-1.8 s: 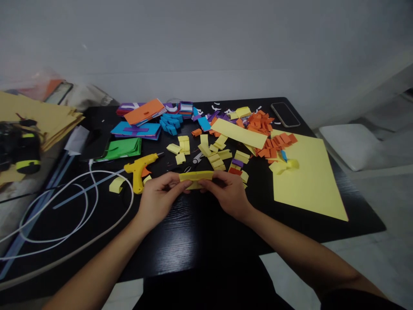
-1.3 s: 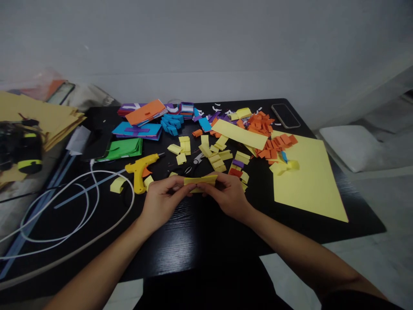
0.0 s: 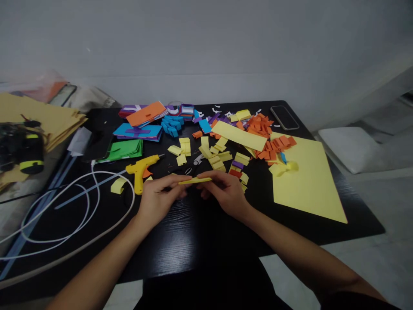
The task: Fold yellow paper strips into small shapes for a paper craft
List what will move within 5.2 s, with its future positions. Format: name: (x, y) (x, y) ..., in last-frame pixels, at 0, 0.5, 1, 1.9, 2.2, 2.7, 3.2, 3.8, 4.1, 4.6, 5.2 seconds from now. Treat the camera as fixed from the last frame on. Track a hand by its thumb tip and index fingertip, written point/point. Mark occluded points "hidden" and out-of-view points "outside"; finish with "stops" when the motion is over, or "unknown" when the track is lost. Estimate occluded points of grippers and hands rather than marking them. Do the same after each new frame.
left hand: (187, 183)/(190, 178) (191, 188)/(193, 182) (193, 190)/(194, 184) (189, 181)/(182, 180) (190, 182)/(191, 177) (189, 184)/(191, 179) (192, 188)/(192, 179) (193, 185)/(191, 180) (193, 185)/(192, 182) stops
right hand: (202, 181)/(198, 178) (200, 188)/(201, 183) (200, 190)/(200, 181) (200, 183)/(210, 181) (203, 180)/(209, 175) (200, 180)/(197, 175) (198, 187)/(196, 178) (198, 186)/(197, 181) (197, 189)/(196, 182) (198, 188)/(195, 183) (200, 186)/(197, 183)

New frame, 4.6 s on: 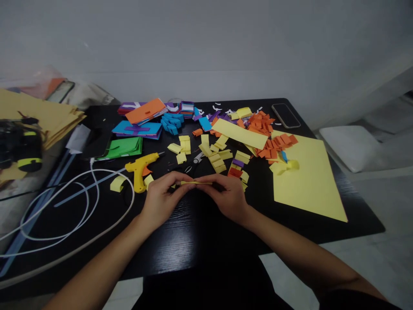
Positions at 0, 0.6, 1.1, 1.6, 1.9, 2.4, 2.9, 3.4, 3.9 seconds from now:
right hand: (198, 186)/(194, 181) (199, 184)/(197, 181) (199, 183)/(199, 179) (198, 185)/(197, 182) (197, 186)/(195, 184) (200, 180)/(200, 180) (197, 183)/(197, 184) (200, 178)/(200, 179) (201, 176)/(201, 178)

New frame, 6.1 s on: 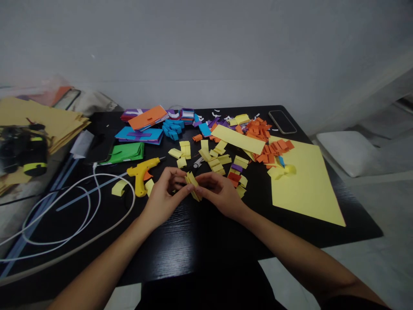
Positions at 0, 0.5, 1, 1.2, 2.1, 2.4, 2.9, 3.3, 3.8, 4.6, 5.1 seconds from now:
left hand: (192, 185)/(184, 176) (194, 187)/(184, 171) (194, 188)/(185, 174) (194, 187)/(184, 173) (194, 188)/(191, 188) stops
right hand: (194, 191)/(195, 181) (195, 191)/(197, 178) (193, 197)/(196, 179) (193, 195)/(197, 176) (192, 199)/(198, 183) (193, 198)/(199, 182) (197, 191)/(205, 174) (197, 191)/(204, 173) (197, 191)/(202, 175) (201, 179)/(204, 184) (199, 183)/(202, 183)

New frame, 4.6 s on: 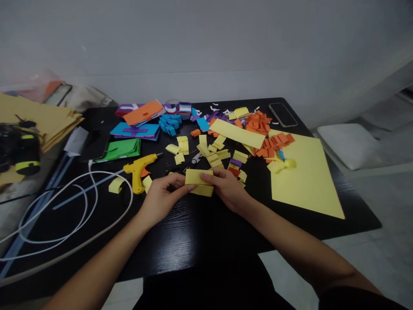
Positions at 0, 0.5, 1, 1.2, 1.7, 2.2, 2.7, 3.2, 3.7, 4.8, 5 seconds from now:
folded yellow paper strip: (199, 182) (198, 181) (196, 181) (196, 180) (195, 183) (195, 182) (194, 183) (192, 186) (195, 182) (195, 180) (195, 178)
left hand: (195, 186)/(194, 185) (193, 183)/(191, 185) (195, 183)/(192, 186) (194, 183)/(190, 185) (196, 188)/(192, 193) (197, 187)/(194, 191) (197, 187)/(192, 191) (197, 187)/(193, 192) (197, 188)/(192, 194) (195, 183)/(188, 187) (193, 179)/(190, 180)
right hand: (199, 174)/(203, 180) (197, 179)/(201, 178) (195, 184)/(199, 174) (195, 186)/(200, 172) (195, 188)/(201, 176) (195, 186)/(201, 176) (197, 180)/(200, 177) (199, 178)/(197, 181) (198, 177)/(201, 180) (193, 183)/(195, 180) (194, 185)/(193, 180)

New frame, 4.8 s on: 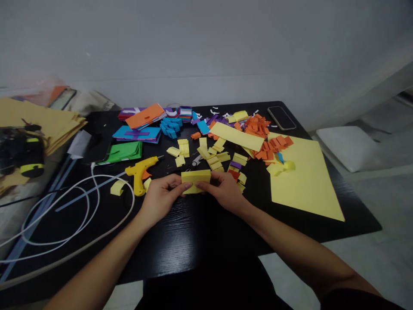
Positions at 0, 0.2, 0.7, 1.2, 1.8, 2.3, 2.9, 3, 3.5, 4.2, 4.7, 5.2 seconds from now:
left hand: (195, 185)/(189, 189) (193, 181)/(191, 182) (190, 181)/(181, 178) (189, 178)/(183, 182) (189, 178)/(184, 186) unknown
right hand: (194, 185)/(195, 183) (194, 187)/(194, 182) (195, 185)/(200, 175) (201, 175)/(205, 177) (204, 171)/(206, 176) (209, 166)/(210, 172) (195, 187)/(200, 173) (194, 188)/(196, 181) (192, 194)/(196, 182) (197, 182)/(197, 180) stops

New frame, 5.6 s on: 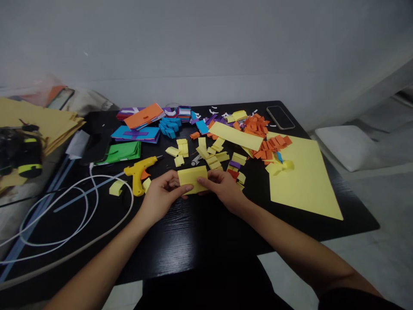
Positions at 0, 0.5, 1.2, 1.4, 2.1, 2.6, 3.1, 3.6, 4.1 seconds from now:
folded yellow paper strip: (193, 180) (193, 180) (195, 185) (196, 185) (194, 184) (196, 189) (195, 186) stops
left hand: (195, 188)/(190, 182) (194, 187)/(191, 184) (192, 188)/(187, 192) (192, 189)/(187, 193) (191, 188)/(188, 190) (190, 188)/(186, 194) (188, 184)/(186, 185) stops
right hand: (196, 180)/(197, 181) (195, 183)/(196, 182) (194, 190)/(198, 191) (195, 190)/(199, 191) (193, 189)/(197, 191) (195, 193)/(202, 195) (191, 191)/(199, 194) (195, 185)/(194, 189) (195, 183)/(198, 190)

